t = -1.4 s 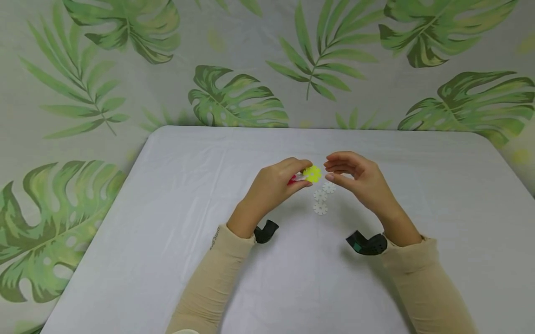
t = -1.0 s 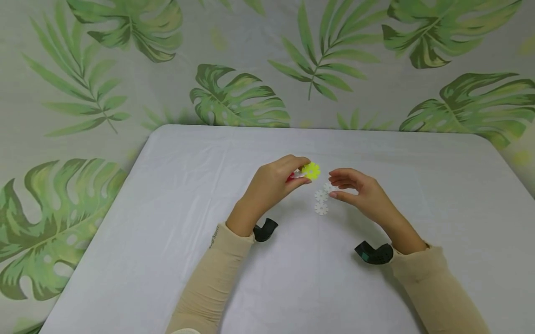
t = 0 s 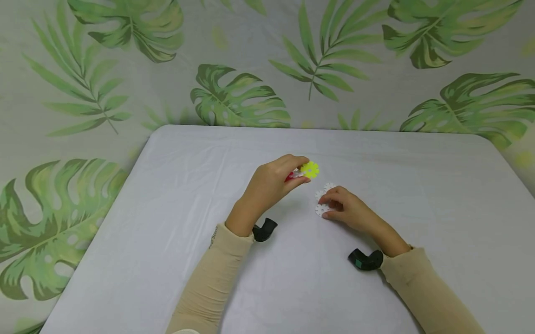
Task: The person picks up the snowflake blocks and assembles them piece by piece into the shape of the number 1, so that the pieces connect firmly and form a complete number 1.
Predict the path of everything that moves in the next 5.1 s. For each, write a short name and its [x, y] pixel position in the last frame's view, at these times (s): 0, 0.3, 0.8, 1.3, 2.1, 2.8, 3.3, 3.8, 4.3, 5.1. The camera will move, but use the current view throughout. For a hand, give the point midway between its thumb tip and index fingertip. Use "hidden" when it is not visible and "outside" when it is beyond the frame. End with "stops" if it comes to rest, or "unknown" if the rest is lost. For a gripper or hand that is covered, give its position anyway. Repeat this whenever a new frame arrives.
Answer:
white snowflake block: [322, 210] [323, 208] [333, 182] [330, 167] [328, 169] [326, 168] [323, 170] [319, 173] stops
right hand: [324, 210] [326, 205] [334, 181] [336, 170] [332, 171] [331, 172] [327, 172] [323, 172] [330, 167] [333, 181]

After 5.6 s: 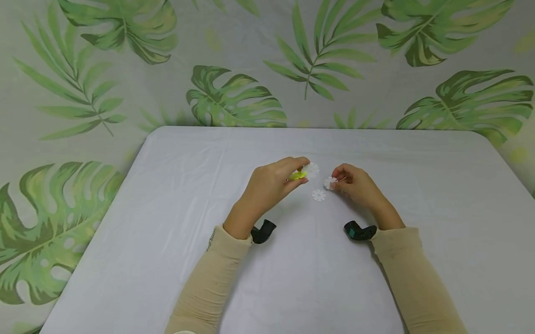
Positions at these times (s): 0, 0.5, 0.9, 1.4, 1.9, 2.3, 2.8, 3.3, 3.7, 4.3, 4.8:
white snowflake block: [330, 184] [334, 167] [329, 170] [327, 170] [325, 172] [322, 173] [320, 174] [318, 170] stops
white snowflake block: [318, 195] [318, 195] [318, 195] [318, 195] [318, 195] [318, 195] [318, 195] [318, 195] [319, 195] [328, 182] [337, 167]
right hand: [334, 181] [338, 167] [333, 171] [331, 172] [329, 174] [327, 175] [326, 175] [324, 180] [320, 195] [327, 179] [338, 166]

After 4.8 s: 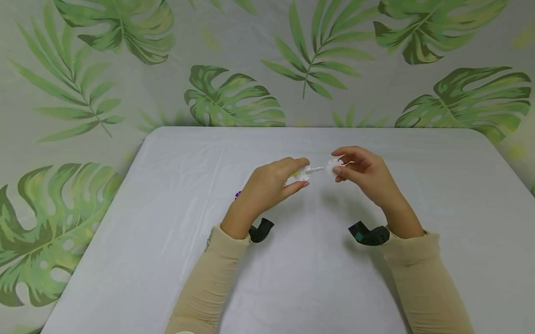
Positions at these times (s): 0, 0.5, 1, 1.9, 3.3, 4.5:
multicolored snowflake block chain: [292, 178] [291, 178] [294, 178] [291, 180] [297, 181] [318, 213]
white snowflake block: [303, 173] [302, 173] [303, 174] [303, 174] [311, 172] [321, 184]
white snowflake block: [335, 166] [332, 165] [329, 167] [327, 169] [335, 158] [323, 163]
left hand: [311, 174] [310, 174] [313, 174] [313, 174] [316, 172] [321, 183]

